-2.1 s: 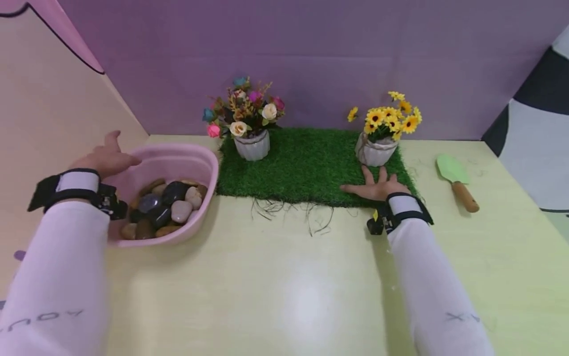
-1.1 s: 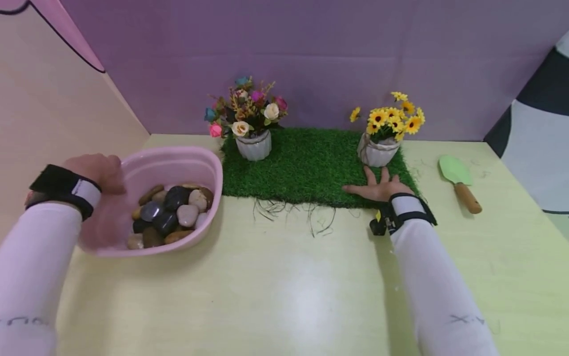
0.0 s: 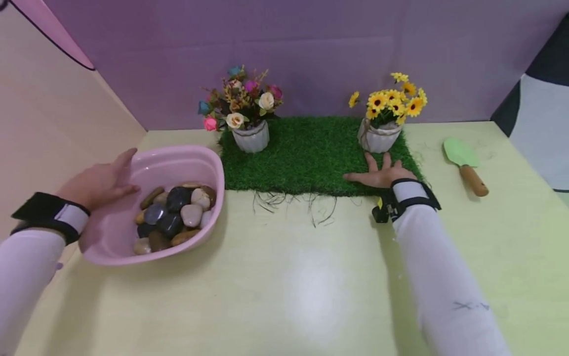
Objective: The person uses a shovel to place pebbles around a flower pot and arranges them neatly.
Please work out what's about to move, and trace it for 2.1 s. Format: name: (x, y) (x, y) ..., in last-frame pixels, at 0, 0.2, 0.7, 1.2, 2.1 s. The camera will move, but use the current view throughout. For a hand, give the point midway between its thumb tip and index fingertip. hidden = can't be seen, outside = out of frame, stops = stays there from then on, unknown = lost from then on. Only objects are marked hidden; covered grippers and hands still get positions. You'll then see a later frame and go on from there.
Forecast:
pink plastic basin of pebbles: (154, 205) (154, 205) (167, 211) (188, 220) (239, 226)
black oval pebble: (178, 199) (179, 199) (191, 204) (210, 211) (253, 215)
left hand: (140, 170) (143, 170) (156, 172) (177, 175) (219, 173)

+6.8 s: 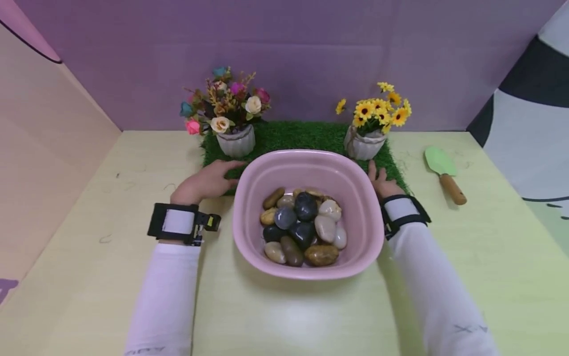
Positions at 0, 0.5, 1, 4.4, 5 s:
green trowel with wooden handle: (444, 172) (444, 172) (444, 172) (455, 146) (408, 130)
left hand: (246, 171) (248, 183) stops
right hand: (372, 180) (359, 167) (451, 152) (472, 129) unknown

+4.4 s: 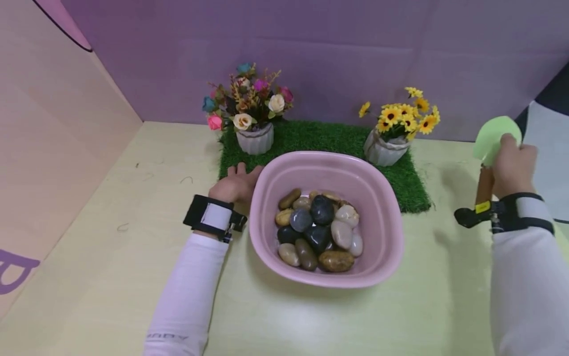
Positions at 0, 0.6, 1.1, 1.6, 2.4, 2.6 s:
green trowel with wooden handle: (490, 158) (441, 138) (390, 117) (363, 135) (344, 144) (336, 131)
left hand: (268, 184) (267, 183) (266, 179) (261, 169) (260, 148) (276, 135)

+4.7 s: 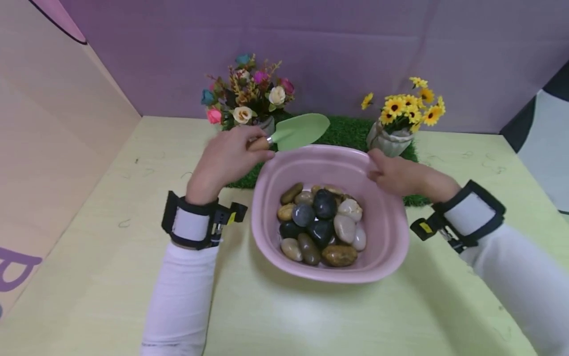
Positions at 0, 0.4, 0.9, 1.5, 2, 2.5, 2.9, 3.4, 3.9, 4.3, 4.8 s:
green trowel with wooden handle: (285, 135) (299, 154) (295, 161) (301, 158) (296, 168) (290, 180) (291, 180) (293, 189) (292, 192) (292, 193) (298, 190)
left hand: (267, 154) (284, 161) (279, 172) (286, 160) (277, 173) (275, 181) (273, 185) (279, 194) (282, 194) (280, 198) (276, 195)

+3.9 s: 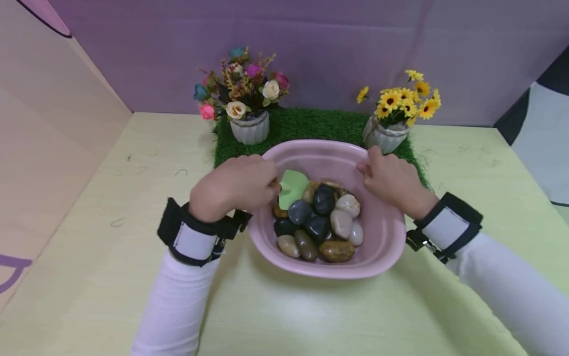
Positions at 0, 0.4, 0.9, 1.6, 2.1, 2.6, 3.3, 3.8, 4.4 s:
green trowel with wooden handle: (288, 189) (288, 190) (294, 186) (289, 186) (300, 187) (307, 191) (310, 191) stops
black oval pebble: (325, 200) (325, 200) (325, 200) (325, 200) (342, 198) (347, 194) (349, 193) (356, 198) (358, 198)
round tan pebble: (310, 194) (310, 194) (310, 194) (310, 194) (323, 196) (328, 200) (328, 200) (330, 204) (335, 201)
left hand: (278, 191) (275, 195) (271, 192) (271, 182) (283, 187) (293, 194) (299, 193) stops

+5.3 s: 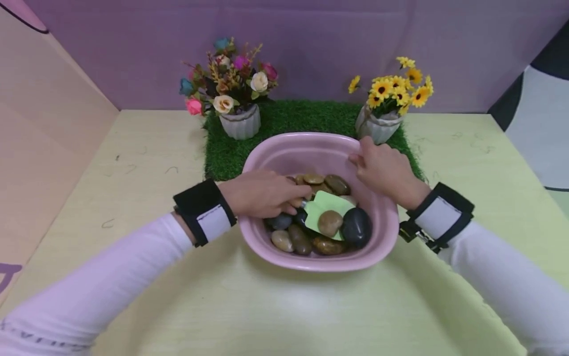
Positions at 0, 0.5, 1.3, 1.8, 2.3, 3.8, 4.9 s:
green trowel with wooden handle: (316, 209) (312, 216) (313, 208) (311, 205) (295, 181) (256, 143) (213, 141)
black oval pebble: (357, 226) (348, 237) (355, 219) (353, 213) (340, 184) (297, 139) (247, 132)
round tan pebble: (330, 223) (321, 232) (327, 219) (326, 214) (311, 189) (272, 147) (227, 142)
left hand: (304, 209) (303, 217) (308, 208) (307, 204) (288, 183) (248, 148) (208, 144)

